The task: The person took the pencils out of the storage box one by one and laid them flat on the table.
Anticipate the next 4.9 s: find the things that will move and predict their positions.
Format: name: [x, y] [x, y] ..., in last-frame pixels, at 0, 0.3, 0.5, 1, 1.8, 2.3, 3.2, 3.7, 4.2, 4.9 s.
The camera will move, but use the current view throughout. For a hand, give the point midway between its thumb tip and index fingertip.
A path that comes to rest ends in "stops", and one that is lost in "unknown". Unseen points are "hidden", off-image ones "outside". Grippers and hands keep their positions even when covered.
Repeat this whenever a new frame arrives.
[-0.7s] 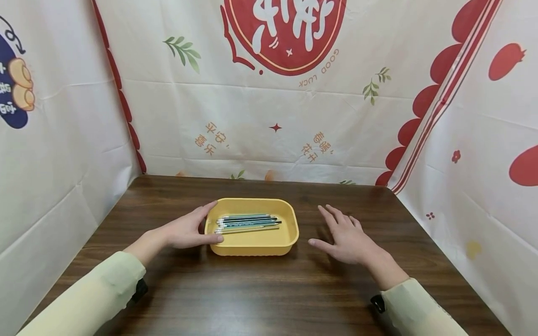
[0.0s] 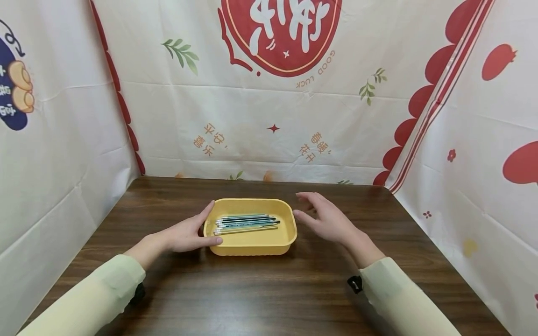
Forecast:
long yellow pencil: [245, 230] [245, 230] [245, 230] [245, 230] [245, 230] [244, 231] [245, 231] [246, 226] [256, 218] [279, 210]
right hand: [303, 205] [283, 203] [273, 205] [259, 217] [260, 230] [257, 233] [256, 233] [253, 226] [261, 219] [286, 211]

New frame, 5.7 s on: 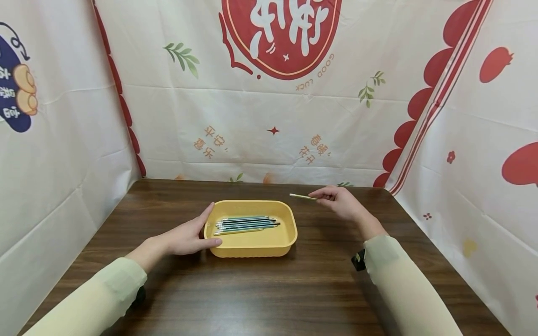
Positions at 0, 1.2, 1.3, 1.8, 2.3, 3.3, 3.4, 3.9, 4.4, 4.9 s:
right hand: [322, 198] [326, 207] [326, 207] [324, 205] [323, 204] [319, 201] [318, 202] [303, 204] [281, 208] [263, 215]

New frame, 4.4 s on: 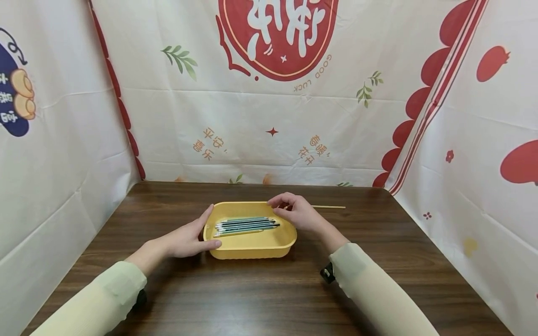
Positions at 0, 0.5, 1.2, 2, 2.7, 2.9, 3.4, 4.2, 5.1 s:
right hand: [280, 209] [263, 216] [256, 219] [255, 232] stops

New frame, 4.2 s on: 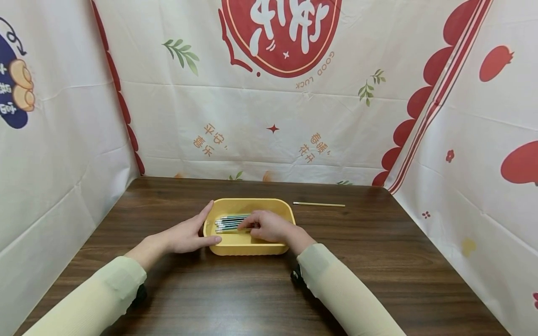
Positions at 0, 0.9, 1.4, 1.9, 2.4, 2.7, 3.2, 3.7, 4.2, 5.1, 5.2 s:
short yellow-green pencil: [239, 231] [240, 229] [247, 218] [264, 208] [289, 202] [306, 203] [314, 207] stops
right hand: [253, 232] [252, 229] [251, 219] [268, 210] [294, 203] [310, 203] [318, 207] stops

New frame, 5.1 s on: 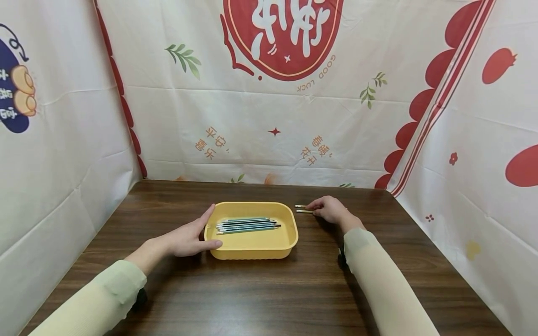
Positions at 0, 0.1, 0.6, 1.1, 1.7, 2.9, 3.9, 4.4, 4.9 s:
right hand: [319, 211] [318, 211] [314, 207] [301, 205] [274, 211] [253, 230] [253, 237] stops

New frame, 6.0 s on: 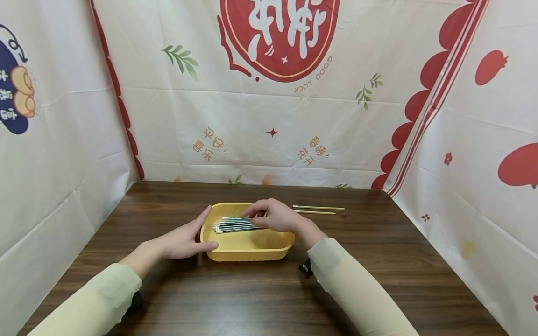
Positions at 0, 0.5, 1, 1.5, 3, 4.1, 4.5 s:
green pencil: [249, 219] [272, 216] [294, 212] [308, 208] [317, 219] stops
right hand: [255, 220] [281, 217] [301, 214] [315, 209] [324, 218] stops

